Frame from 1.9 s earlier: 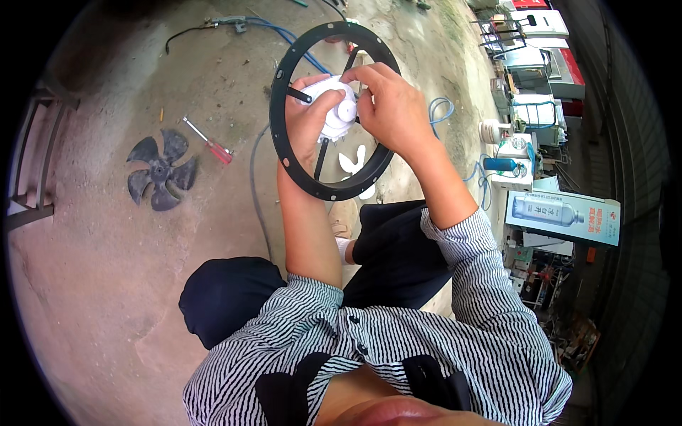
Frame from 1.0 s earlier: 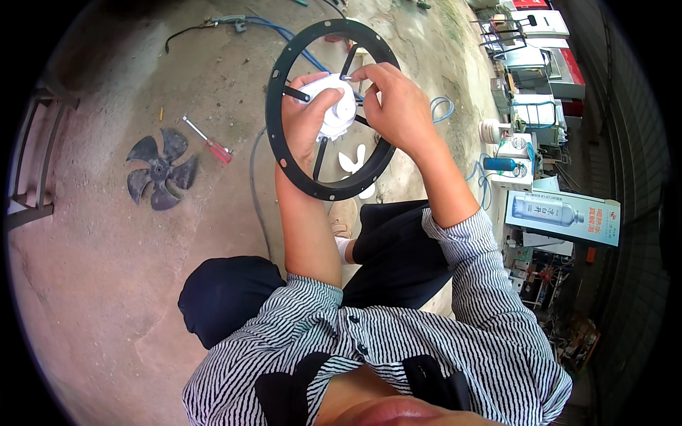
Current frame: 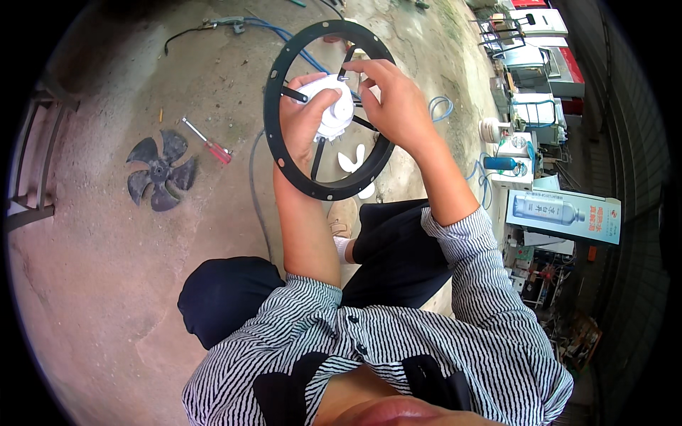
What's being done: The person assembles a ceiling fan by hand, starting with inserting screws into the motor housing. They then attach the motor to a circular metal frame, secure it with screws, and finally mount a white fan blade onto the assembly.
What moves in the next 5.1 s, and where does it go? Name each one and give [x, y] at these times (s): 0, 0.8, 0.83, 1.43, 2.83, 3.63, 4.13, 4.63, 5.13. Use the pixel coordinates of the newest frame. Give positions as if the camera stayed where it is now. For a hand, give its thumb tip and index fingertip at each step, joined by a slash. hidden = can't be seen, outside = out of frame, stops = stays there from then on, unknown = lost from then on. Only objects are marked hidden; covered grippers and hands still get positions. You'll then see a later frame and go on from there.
black ring frame with white motor: [328, 106] [329, 107] [330, 107] [329, 107] [332, 108] [334, 110] [331, 108] [332, 106] [316, 92]
left hand: [335, 90]/[324, 75] [337, 90]/[326, 76] [337, 90]/[326, 76] [338, 90]/[329, 76] [339, 93]/[330, 79] [340, 91]/[333, 79] [340, 90]/[332, 78] [333, 83]/[325, 74] [297, 64]/[310, 59]
right hand: [369, 87]/[353, 76] [356, 81]/[356, 77] [353, 81]/[354, 78] [357, 84]/[351, 77] [358, 84]/[354, 81] [357, 84]/[354, 80] [355, 84]/[352, 81] [356, 78]/[353, 64] [380, 80]/[382, 78]

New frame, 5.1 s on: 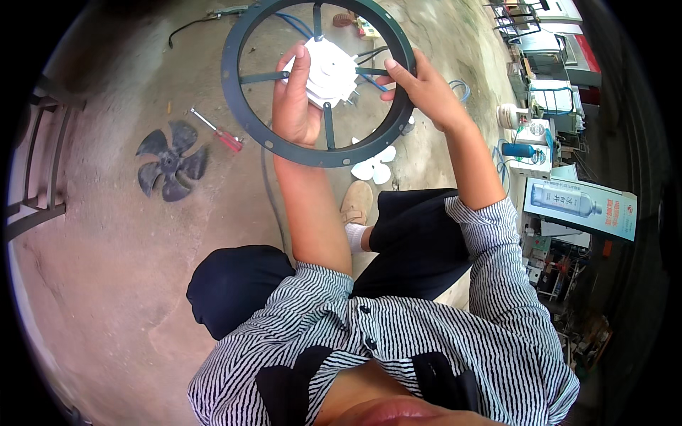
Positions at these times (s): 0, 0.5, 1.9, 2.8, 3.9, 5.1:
black ring frame with white motor: [321, 75] [305, 79] [332, 65] [335, 78] [334, 80] [296, 90]
white fan blade: [374, 163] [374, 163] [370, 67] [396, 69] [391, 70] [331, 82]
left hand: [298, 47]/[313, 41] [270, 58]/[289, 48] [303, 49]/[312, 29] [315, 61]/[330, 42] [283, 62]/[299, 37] [249, 75]/[283, 55]
right hand: [388, 60]/[390, 59] [395, 138]/[393, 145] [407, 85]/[398, 86] [370, 97]/[372, 56] [361, 99]/[366, 52] [326, 106]/[319, 52]

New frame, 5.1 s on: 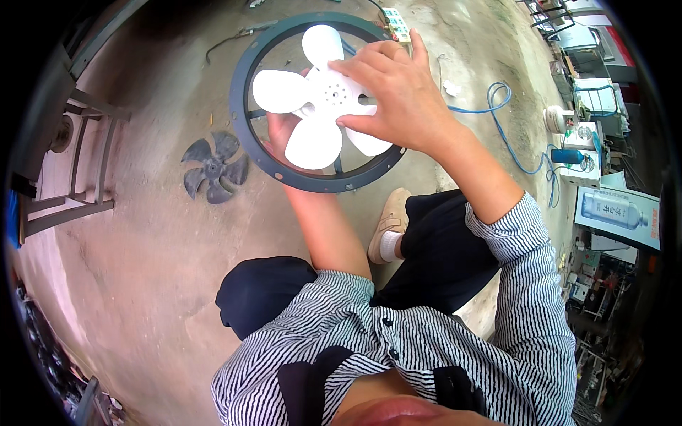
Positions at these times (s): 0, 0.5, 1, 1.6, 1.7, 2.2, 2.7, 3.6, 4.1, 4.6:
black ring frame with white motor: [322, 102] [320, 105] [329, 98] [336, 88] [335, 87] [330, 88] [327, 88] stops
white fan blade: [334, 95] [331, 98] [339, 87] [345, 76] [344, 75] [335, 77] [331, 74] [337, 79] stops
left hand: [274, 91]/[307, 69] [277, 92]/[307, 71] [291, 95]/[312, 70] [302, 92]/[310, 73] [304, 90]/[309, 72] [266, 93]/[311, 59] [264, 94]/[307, 61] [265, 94]/[300, 69] [260, 96]/[303, 67] [255, 97]/[304, 59]
right hand: [350, 116]/[334, 65] [348, 120]/[328, 69] [353, 109]/[343, 59] [411, 53]/[388, 37] [416, 54]/[387, 40] [433, 68]/[410, 73] [380, 96]/[372, 58] [383, 87]/[363, 62] [386, 85]/[364, 59] [396, 77]/[376, 65]

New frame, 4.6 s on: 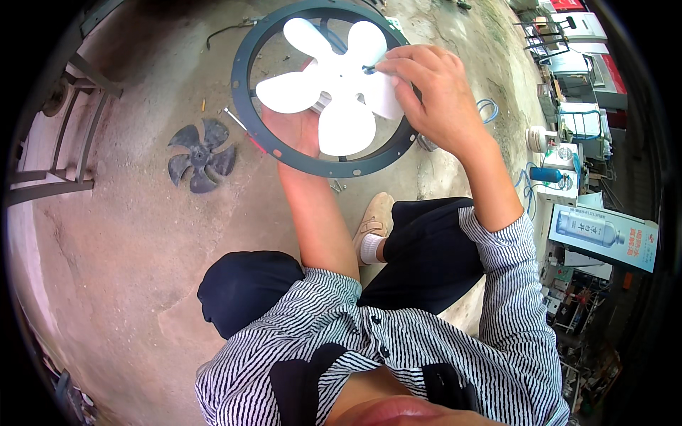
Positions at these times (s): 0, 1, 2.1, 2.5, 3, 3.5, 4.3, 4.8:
black ring frame with white motor: [327, 88] [324, 87] [338, 85] [344, 84] [337, 84] [341, 86] [344, 90] [338, 91]
white fan blade: [340, 77] [335, 76] [351, 76] [356, 75] [347, 76] [355, 78] [362, 83] [405, 84]
left hand: [257, 83]/[312, 53] [260, 81]/[298, 58] [280, 79]/[322, 49] [277, 79]/[324, 54] [269, 79]/[327, 51] [268, 78]/[326, 50] [285, 76]/[330, 56] [297, 80]/[328, 59]
right hand: [402, 81]/[385, 68] [410, 82]/[390, 67] [410, 64]/[387, 48] [405, 60]/[389, 45] [410, 56]/[403, 79] [413, 67]/[409, 60] [386, 114]/[374, 47] [423, 60]/outside

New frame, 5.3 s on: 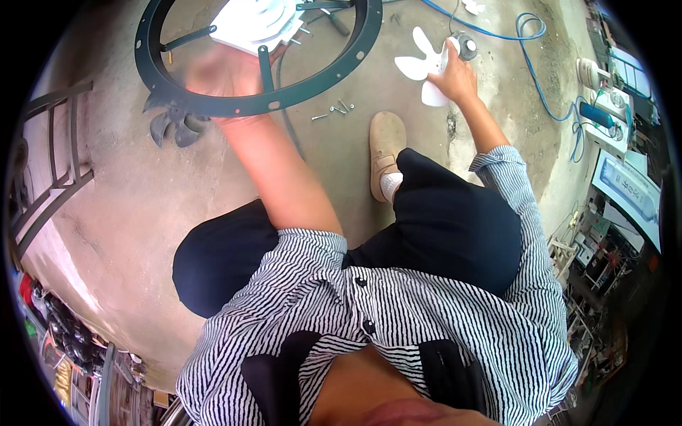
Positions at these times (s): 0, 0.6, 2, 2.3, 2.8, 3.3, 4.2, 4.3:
black ring frame with white motor: [258, 23] [276, 31] [286, 25] [284, 24] [286, 30] [287, 33] [299, 35] [296, 36]
white fan blade: [434, 66] [430, 82] stops
left hand: [213, 44]/[224, 15] [225, 36]/[263, 16] [300, 34]/[242, 26] [315, 43]/[239, 25] [317, 51]/[239, 29] [323, 52]/[243, 29] [325, 55]/[302, 33] [325, 55]/[303, 34]
right hand: [427, 72]/[450, 39] [375, 74]/[372, 67] [322, 39]/[311, 42] [325, 40]/[311, 43] [322, 41]/[308, 46] [322, 46]/[311, 47] [343, 57]/[323, 36] [344, 57]/[325, 36]

